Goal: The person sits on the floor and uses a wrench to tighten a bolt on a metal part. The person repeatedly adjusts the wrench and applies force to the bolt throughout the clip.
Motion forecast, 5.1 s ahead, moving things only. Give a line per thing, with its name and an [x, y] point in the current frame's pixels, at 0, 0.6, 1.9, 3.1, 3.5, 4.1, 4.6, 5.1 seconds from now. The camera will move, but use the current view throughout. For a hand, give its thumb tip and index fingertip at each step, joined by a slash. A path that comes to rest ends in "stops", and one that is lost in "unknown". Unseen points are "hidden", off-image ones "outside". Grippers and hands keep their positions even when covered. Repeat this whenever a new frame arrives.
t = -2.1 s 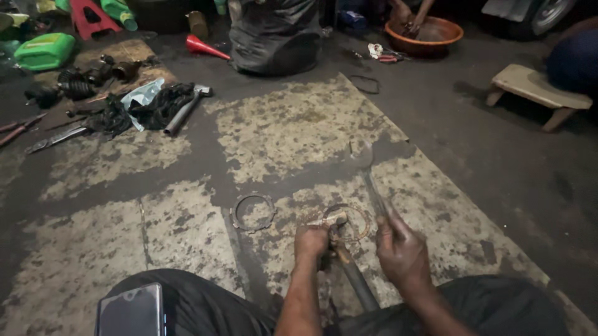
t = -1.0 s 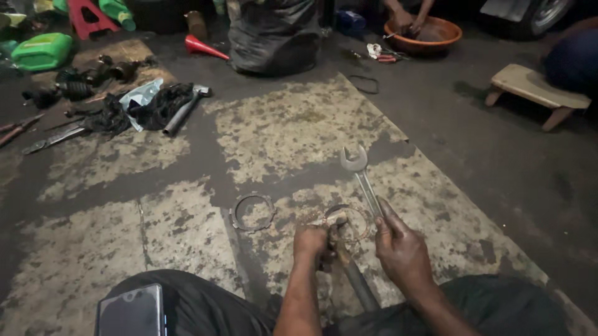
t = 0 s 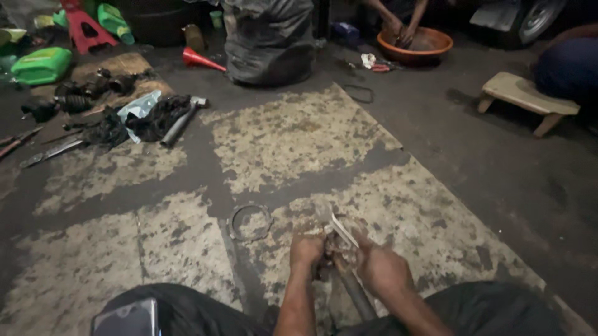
silver open-ended wrench: [350, 239] [360, 210] [356, 230] [361, 212] [356, 208] [346, 237] [368, 214] [351, 237]
thin copper-coloured metal ring: [343, 235] [339, 224] [341, 235] [342, 229] [340, 228] [340, 236] [350, 230] [343, 234]
right hand: [358, 253]/[357, 230] [361, 234]/[363, 210] [367, 245]/[362, 221] [374, 237]/[371, 209] [369, 236]/[366, 210] [356, 260]/[353, 235] [380, 245]/[378, 215] [364, 253]/[355, 232]

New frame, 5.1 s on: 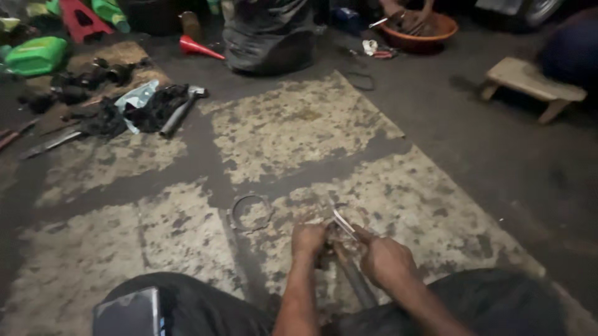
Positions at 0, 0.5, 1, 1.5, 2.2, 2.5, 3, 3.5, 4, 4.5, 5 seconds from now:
silver open-ended wrench: [351, 231] [355, 208] [351, 237] [356, 215] [350, 216] [355, 215] [387, 238] [373, 243] [381, 248] [385, 251] [371, 233]
thin copper-coloured metal ring: [344, 229] [339, 222] [345, 223] [342, 223] [341, 225] [338, 225] [333, 236] [321, 227] [321, 227] [324, 234] [336, 233]
left hand: [322, 231]/[321, 234] [319, 228]/[316, 232] [319, 233]/[318, 236] [321, 230]/[317, 233] [319, 233]/[318, 235] [320, 224]/[317, 235] [317, 235]/[319, 245] [296, 229]/[288, 235] [294, 232]/[287, 229] [311, 233]/[303, 235] [321, 240]/[315, 241]
right hand: [365, 248]/[356, 227] [369, 234]/[365, 210] [358, 244]/[353, 228] [371, 233]/[366, 216] [367, 242]/[361, 215] [366, 238]/[364, 221] [380, 241]/[382, 243] [358, 236]/[370, 238] [370, 248]/[381, 225] [377, 262]/[405, 240] [376, 242]/[371, 234]

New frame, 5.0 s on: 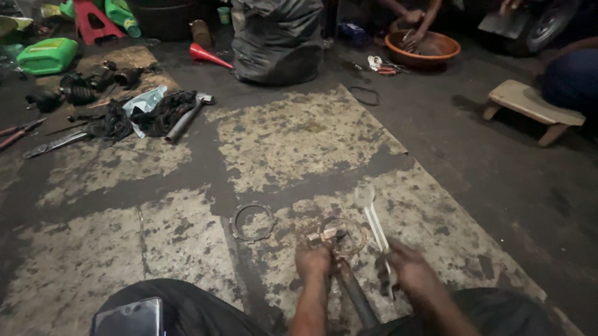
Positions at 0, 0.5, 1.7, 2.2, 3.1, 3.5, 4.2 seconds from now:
silver open-ended wrench: [381, 241] [362, 244] [357, 243] [362, 231] [361, 236] [361, 239] [360, 246]
thin copper-coloured metal ring: [343, 238] [350, 230] stops
left hand: [328, 245]/[321, 246] [329, 235]/[334, 240] [332, 231]/[325, 236] [333, 232]/[328, 238] [331, 232]/[328, 239] [334, 231]/[330, 237] [331, 235]/[332, 239]
right hand: [386, 250]/[380, 242] [372, 260]/[369, 244] [363, 253]/[362, 238] [373, 250]/[369, 227] [373, 262]/[372, 242] [369, 256]/[371, 245] [367, 258]/[364, 241]

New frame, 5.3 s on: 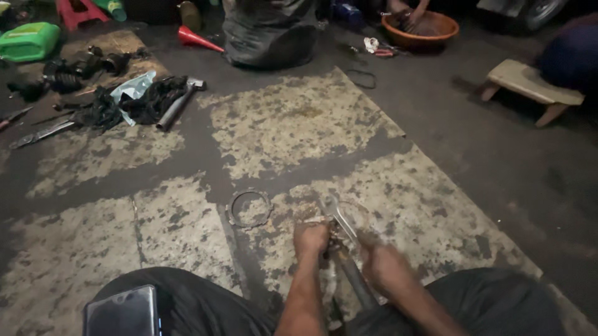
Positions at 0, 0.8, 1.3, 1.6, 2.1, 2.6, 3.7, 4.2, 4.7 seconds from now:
silver open-ended wrench: [352, 234] [344, 241] [352, 229] [348, 245] [359, 218] [371, 199] [368, 198] [347, 237] [348, 231]
right hand: [361, 243]/[360, 227] [354, 254]/[347, 232] [361, 247]/[361, 232] [355, 259]/[358, 253] [367, 240]/[370, 224] [380, 232]/[383, 211] [376, 229]/[379, 206] [356, 256]/[349, 225] [358, 255]/[356, 227]

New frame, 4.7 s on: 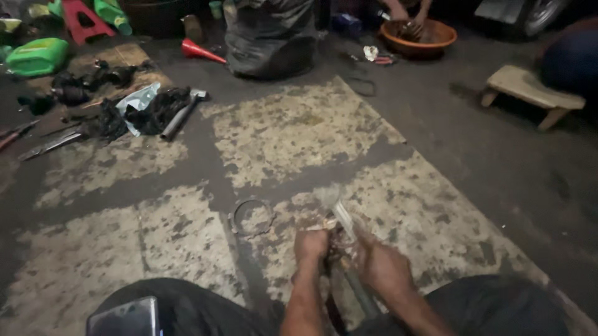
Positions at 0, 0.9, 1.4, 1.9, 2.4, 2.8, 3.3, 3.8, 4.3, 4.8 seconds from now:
silver open-ended wrench: [350, 229] [371, 197] [352, 231] [353, 213] [368, 206] [357, 219] [357, 232] [370, 196] [358, 237] [370, 219]
thin copper-coloured metal ring: [347, 230] [350, 218] [348, 218] [348, 224] [346, 222] [347, 225] [349, 230] [346, 217] [347, 227] [343, 225]
left hand: [324, 226]/[317, 223] [324, 226]/[322, 230] [329, 224]/[331, 233] [324, 234]/[323, 236] [324, 229]/[327, 234] [326, 231]/[331, 237] [327, 229]/[323, 232] [324, 224]/[327, 231] [325, 228]/[324, 233] [322, 225]/[319, 229]
right hand: [360, 252]/[358, 225] [376, 229]/[379, 199] [362, 244]/[355, 217] [365, 238]/[364, 211] [372, 233]/[373, 207] [368, 241]/[364, 223] [364, 246]/[361, 224] [375, 227]/[380, 199] [371, 254]/[366, 231] [376, 237]/[374, 228]

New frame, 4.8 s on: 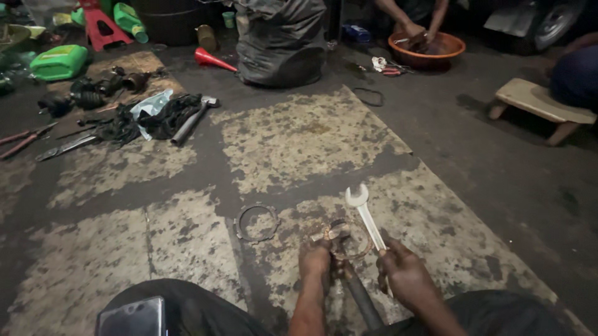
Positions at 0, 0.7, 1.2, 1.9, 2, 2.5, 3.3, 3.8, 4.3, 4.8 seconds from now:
silver open-ended wrench: [375, 235] [359, 251] [367, 228] [370, 227] [368, 229] [361, 252] [365, 228] [354, 256] [372, 238] [371, 248]
right hand: [381, 253]/[379, 244] [373, 267]/[364, 250] [376, 253]/[375, 230] [379, 252]/[379, 231] [373, 254]/[372, 233] [370, 269]/[367, 242] [376, 257]/[375, 233] [363, 268]/[358, 242] [378, 254]/[379, 244] [376, 264]/[374, 247]

